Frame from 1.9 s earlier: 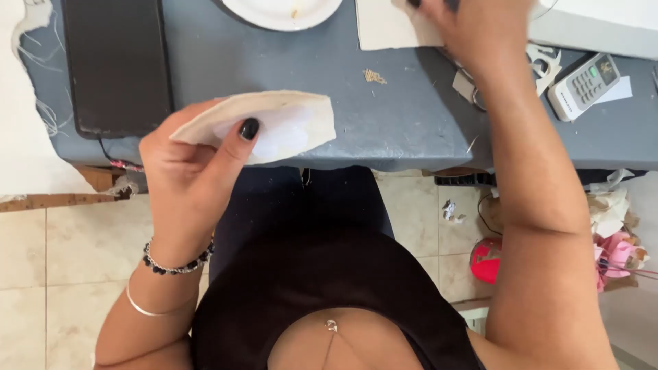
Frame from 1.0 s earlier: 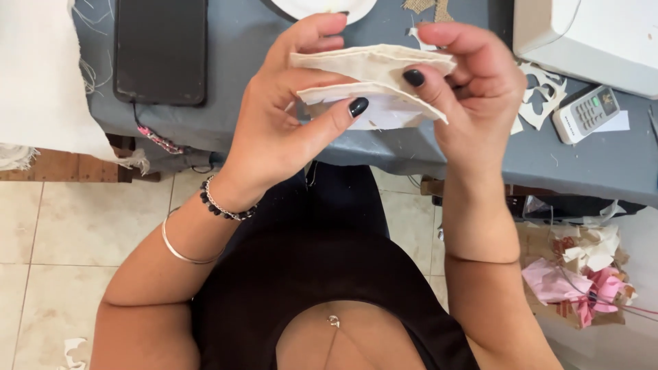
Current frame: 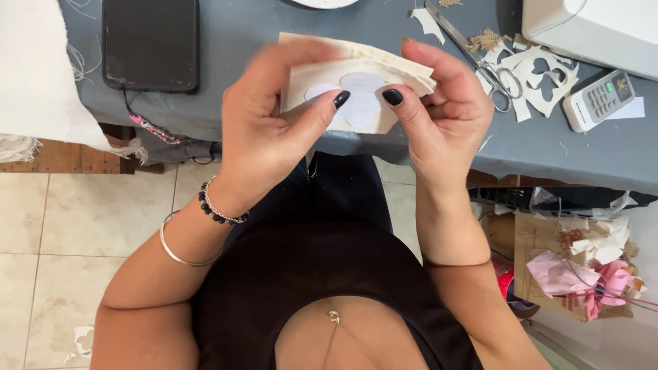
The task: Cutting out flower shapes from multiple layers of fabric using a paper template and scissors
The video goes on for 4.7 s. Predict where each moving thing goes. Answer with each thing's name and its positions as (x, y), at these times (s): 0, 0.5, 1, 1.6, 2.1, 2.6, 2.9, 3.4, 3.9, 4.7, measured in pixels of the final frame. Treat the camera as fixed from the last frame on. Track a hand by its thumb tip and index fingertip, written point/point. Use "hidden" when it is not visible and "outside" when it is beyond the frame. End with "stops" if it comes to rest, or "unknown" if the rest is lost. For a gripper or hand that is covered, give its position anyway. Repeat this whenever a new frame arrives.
cream fabric stack with paper flower template: (355, 92) (352, 93) (354, 89) (358, 80) (354, 78) (366, 101) (350, 96) (310, 63) (315, 63) (349, 95)
silver metal scissors: (475, 60) (475, 60) (475, 60) (475, 60) (475, 60) (475, 60) (475, 60) (486, 64) (568, 95) (362, 162)
left hand: (335, 92)/(331, 57) (331, 95)/(340, 76) (334, 87)/(354, 73) (334, 76)/(347, 67) (335, 75)/(344, 76) (348, 113)/(349, 82) (339, 98)/(339, 95) (309, 58)/(309, 48) (304, 62)/(310, 39) (335, 111)/(335, 141)
right hand: (393, 90)/(413, 47) (381, 91)/(405, 51) (394, 76)/(394, 63) (390, 70)/(392, 56) (370, 91)/(397, 45) (381, 100)/(402, 65) (561, 52)/(529, 72) (518, 97)/(508, 66) (544, 205)/(513, 125) (341, 236)/(346, 186)

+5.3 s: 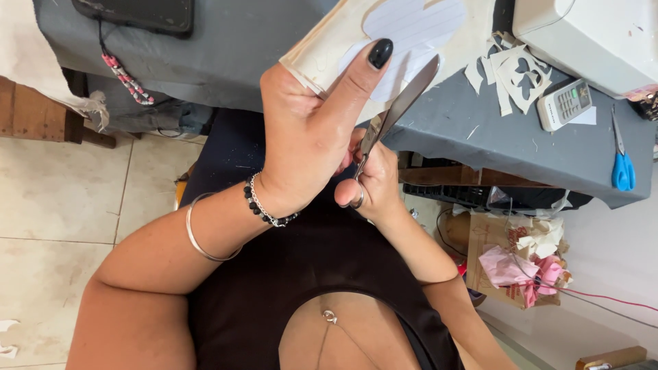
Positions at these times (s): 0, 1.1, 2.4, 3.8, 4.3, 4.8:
cream fabric stack with paper flower template: (391, 41) (392, 42) (398, 51) (382, 103) (382, 114) (382, 109)
silver metal scissors: (376, 134) (379, 129) (492, 137) (393, 167) (401, 143) (406, 129)
left hand: (379, 51)/(363, 95) (382, 53)/(388, 52) (387, 63)/(387, 13) (399, 110)/(400, 108) (388, 120)/(386, 111) (392, 114)/(391, 111)
right hand: (348, 196)/(346, 168) (349, 189)/(353, 164) (442, 164)/(442, 126) (391, 236)/(363, 193) (381, 222)/(359, 183) (384, 211)/(358, 174)

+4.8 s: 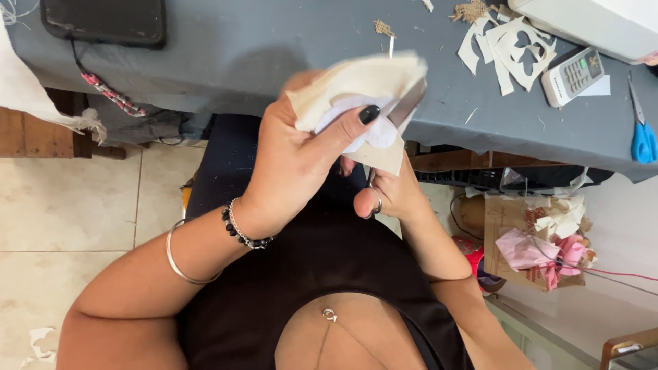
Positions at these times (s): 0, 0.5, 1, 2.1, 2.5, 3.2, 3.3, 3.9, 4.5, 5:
cream fabric stack with paper flower template: (360, 108) (354, 104) (349, 99) (348, 67) (364, 85) (360, 81) (365, 80) (367, 86) (356, 81) (363, 86)
silver metal scissors: (394, 123) (394, 109) (398, 100) (402, 130) (401, 120) (396, 127) (400, 126) (396, 128) (391, 133) (395, 134)
left hand: (369, 113)/(370, 108) (368, 107)/(367, 114) (363, 103)/(373, 89) (362, 78)/(370, 76) (374, 91)/(378, 86) (370, 92)/(370, 76) (369, 89)/(368, 83) (353, 97)/(320, 111) (345, 99)/(328, 78) (349, 103)/(320, 92)
right hand: (372, 211)/(349, 173) (364, 202)/(348, 171) (345, 197)/(343, 168) (379, 205)/(370, 160) (375, 199)/(364, 156) (373, 193)/(379, 167) (381, 201)/(375, 164) (375, 196)/(380, 164) (372, 199)/(387, 171) (379, 209)/(378, 162)

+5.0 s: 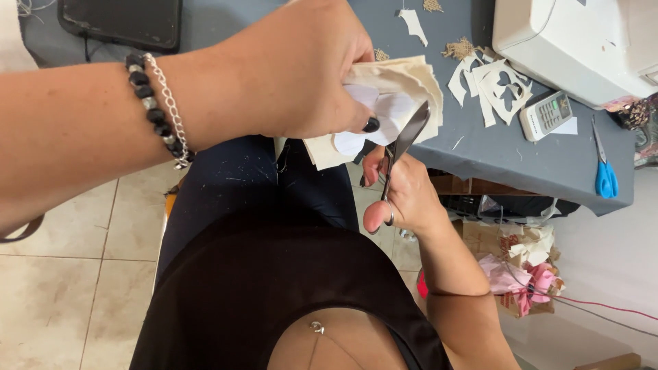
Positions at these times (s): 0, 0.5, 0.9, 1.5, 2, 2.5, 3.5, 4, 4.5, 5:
cream fabric stack with paper flower template: (372, 108) (371, 100) (374, 104) (378, 101) (382, 112) (382, 104) (368, 130) (364, 123) (357, 121) (370, 112)
silver metal scissors: (394, 154) (394, 151) (395, 150) (396, 146) (399, 147) (400, 153) (406, 129) (399, 143) (399, 146) (408, 135)
left hand: (358, 122)/(332, 110) (360, 120)/(322, 91) (361, 112)/(341, 92) (353, 101)/(331, 77) (357, 109)/(330, 83) (370, 128)/(345, 117) (380, 152)/(372, 154) (364, 148)/(342, 146) (351, 144)/(310, 122) (364, 139)/(324, 101)
right hand: (377, 224)/(375, 180) (373, 214)/(379, 182) (372, 220)/(382, 187) (385, 217)/(395, 186) (388, 214)/(398, 186) (392, 221)/(378, 187) (368, 215)/(370, 168) (370, 212)/(401, 185) (379, 213)/(387, 181) (385, 201)/(403, 173)

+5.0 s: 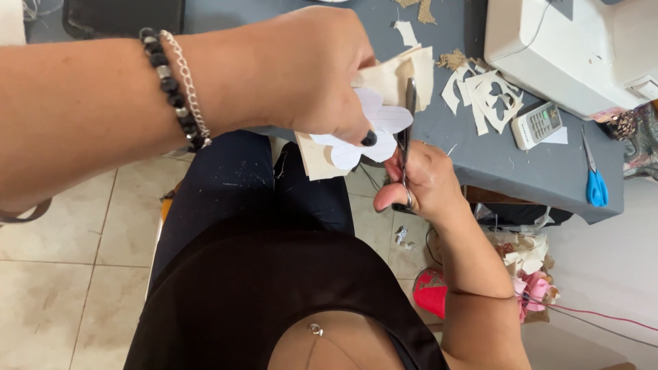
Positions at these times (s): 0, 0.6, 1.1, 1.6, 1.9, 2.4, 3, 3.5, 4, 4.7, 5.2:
cream fabric stack with paper flower template: (368, 115) (376, 115) (369, 104) (369, 105) (365, 119) (349, 83) (392, 109) (432, 87) (421, 65) (408, 43) (422, 82)
silver metal scissors: (405, 140) (414, 136) (409, 127) (411, 108) (404, 101) (440, 166) (519, 108) (534, 119) (518, 119) (389, 180) (409, 163)
left hand: (362, 142)/(323, 104) (366, 139)/(345, 109) (349, 126)/(339, 89) (347, 119)/(339, 94) (345, 133)/(354, 88) (334, 101)/(327, 59) (361, 105)/(357, 89) (427, 116)/(453, 15) (417, 129)/(431, 86) (387, 83)/(420, 56) (383, 117)/(423, 106)
right hand: (382, 204)/(399, 177) (399, 206)/(406, 173) (390, 195)/(405, 172) (386, 184)/(404, 159) (390, 183)/(399, 147) (472, 225)/(430, 201) (415, 112)/(459, 120) (458, 100)/(487, 112) (438, 101)/(462, 116) (393, 250)/(356, 212) (398, 235)/(379, 195)

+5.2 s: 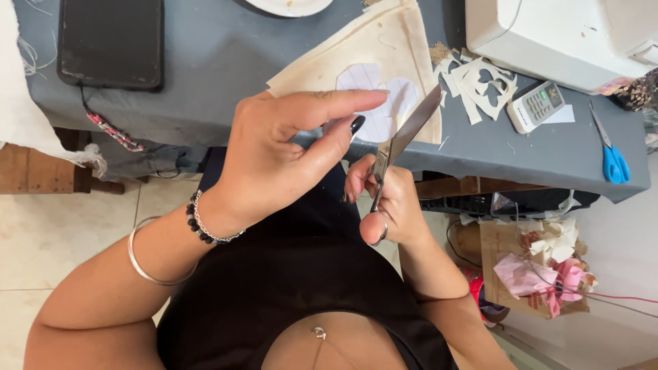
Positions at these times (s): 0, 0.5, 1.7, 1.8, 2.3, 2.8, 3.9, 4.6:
cream fabric stack with paper flower template: (372, 80) (369, 82) (375, 73) (379, 72) (390, 82) (389, 82) (375, 96) (375, 103)
silver metal scissors: (385, 159) (384, 160) (383, 154) (386, 155) (388, 161) (385, 162) (393, 117) (400, 117)
left hand: (342, 118)/(376, 103) (340, 119)/(376, 109) (337, 101)/(376, 90) (342, 99)/(383, 90) (332, 104)/(389, 100) (335, 106)/(386, 103) (359, 161)/(362, 104) (358, 201)/(356, 112)
right hand: (375, 231)/(363, 194) (371, 227)/(361, 193) (366, 224)/(375, 201) (368, 224)/(377, 201) (373, 225)/(388, 201) (369, 223)/(387, 199) (358, 204)/(351, 180) (356, 208)/(347, 183)

